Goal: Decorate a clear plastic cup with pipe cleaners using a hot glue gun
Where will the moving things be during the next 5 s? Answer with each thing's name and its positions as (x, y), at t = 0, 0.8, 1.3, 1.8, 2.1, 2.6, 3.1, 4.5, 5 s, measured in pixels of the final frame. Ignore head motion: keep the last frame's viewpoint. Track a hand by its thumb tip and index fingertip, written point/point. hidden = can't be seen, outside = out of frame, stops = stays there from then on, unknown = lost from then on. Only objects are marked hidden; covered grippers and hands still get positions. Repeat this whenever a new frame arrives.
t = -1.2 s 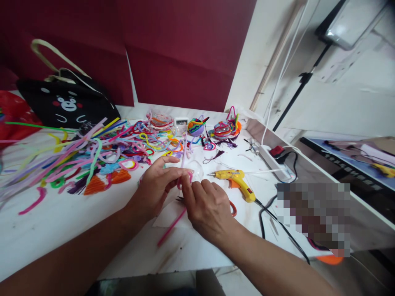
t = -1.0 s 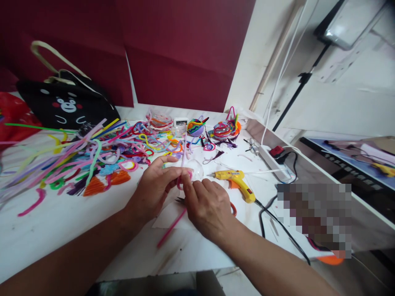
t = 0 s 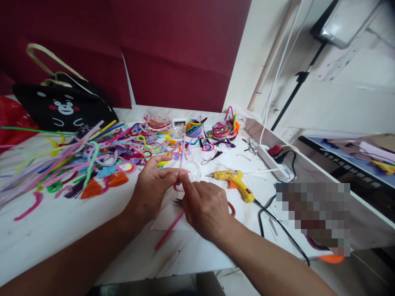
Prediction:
left hand: (184, 174)/(170, 159) (180, 170)/(167, 157) (180, 171)/(165, 157) (180, 170)/(166, 158) (178, 170)/(166, 157) (179, 171)/(165, 158) (178, 169)/(164, 157) stops

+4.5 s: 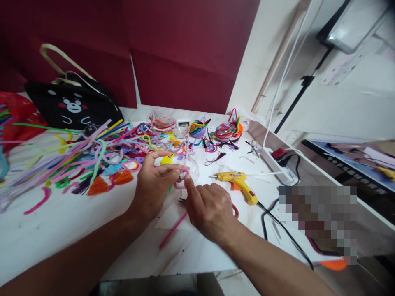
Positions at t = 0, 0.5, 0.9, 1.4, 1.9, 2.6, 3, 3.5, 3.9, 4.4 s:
clear plastic cup with pink pipe cleaner: (188, 173) (188, 173) (189, 175) (191, 175) (192, 175) (193, 174) (193, 174) (192, 175) (195, 170) (198, 168)
left hand: (183, 170)/(169, 155) (183, 169)/(170, 155) (181, 166)/(169, 155) (183, 168)/(171, 158) (183, 171)/(171, 159) (184, 170)/(174, 159) (184, 170)/(176, 160) (178, 168)/(176, 159) (189, 174)/(189, 175) (193, 175)/(195, 174)
right hand: (193, 194)/(186, 177) (191, 193)/(185, 179) (194, 179)/(200, 173) (188, 180)/(200, 167) (187, 181)/(201, 166) (188, 183)/(204, 163) (187, 182)/(204, 163) (188, 181)/(205, 163) (192, 176)/(209, 160) (193, 174)/(210, 160)

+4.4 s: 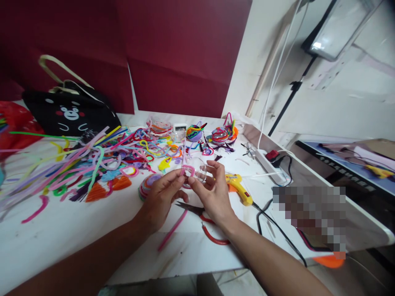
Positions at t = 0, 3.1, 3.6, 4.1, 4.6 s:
yellow hot glue gun: (236, 183) (236, 183) (234, 182) (240, 169) (239, 170)

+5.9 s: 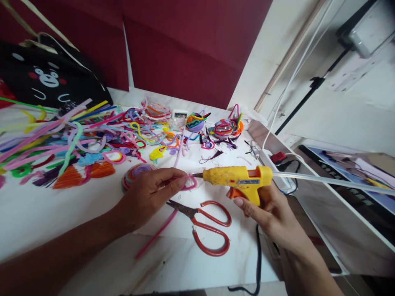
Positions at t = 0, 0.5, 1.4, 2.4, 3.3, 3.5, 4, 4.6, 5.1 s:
clear plastic cup with pink pipe cleaner: (191, 179) (191, 180) (192, 180) (190, 178) (187, 168) (189, 174) (186, 176) (185, 177) (182, 177)
yellow hot glue gun: (242, 180) (241, 181) (242, 181) (248, 175) (222, 185) (213, 183) stops
left hand: (187, 179)/(189, 185) (186, 181)/(187, 187) (188, 180)/(189, 187) (186, 178)/(187, 187) (180, 173)/(182, 176) (181, 178)/(185, 179) (181, 180)/(185, 183) (181, 179)/(184, 184) (178, 175)/(170, 195)
right hand: (236, 197)/(238, 182) (238, 197)/(237, 182) (238, 198)/(239, 187) (241, 193)/(244, 185) (226, 183)/(224, 178) (203, 178)/(203, 169) (192, 176)/(194, 169) (188, 178)/(193, 171) (186, 177)/(189, 173)

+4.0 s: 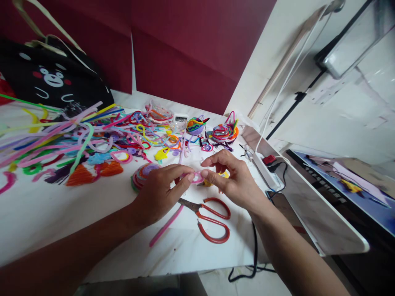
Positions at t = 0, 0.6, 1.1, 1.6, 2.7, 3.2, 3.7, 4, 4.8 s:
clear plastic cup with pink pipe cleaner: (196, 173) (195, 173) (193, 174) (190, 176) (188, 175) (188, 175) (189, 174) (192, 174) (194, 175)
left hand: (192, 176)/(195, 179) (192, 175)/(193, 180) (190, 171)/(182, 188) (189, 170)/(180, 188) (187, 171)/(184, 183) (187, 171)/(183, 184) (186, 175)/(187, 183) stops
right hand: (202, 172)/(203, 166) (198, 174)/(201, 169) (196, 174)/(198, 170) (195, 176)/(196, 171) (194, 175)/(195, 164) (193, 176)/(195, 162) (193, 175)/(195, 167) (195, 175)/(198, 168) (196, 176)/(197, 175)

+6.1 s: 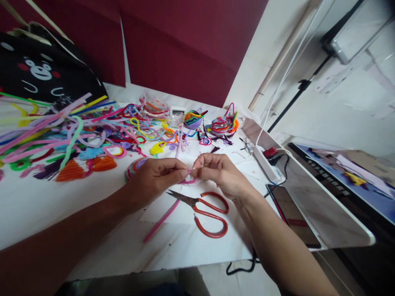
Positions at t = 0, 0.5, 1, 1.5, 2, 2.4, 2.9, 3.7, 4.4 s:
clear plastic cup with pink pipe cleaner: (190, 174) (189, 175) (189, 171) (188, 173) (189, 172) (187, 171) (188, 170) (184, 155) (182, 159)
left hand: (188, 173)/(186, 181) (189, 174)/(185, 184) (188, 169)/(184, 179) (188, 172)/(184, 181) (187, 171)/(184, 179) (185, 170)/(182, 180) (185, 169)/(182, 178) (169, 152)/(174, 150) (168, 152)/(173, 153)
right hand: (191, 175)/(195, 173) (191, 175)/(194, 174) (187, 174)/(192, 171) (188, 172)/(193, 172) (187, 171)/(192, 171) (186, 173)/(193, 170) (187, 173)/(191, 165) (181, 171)/(193, 138) (177, 180)/(194, 133)

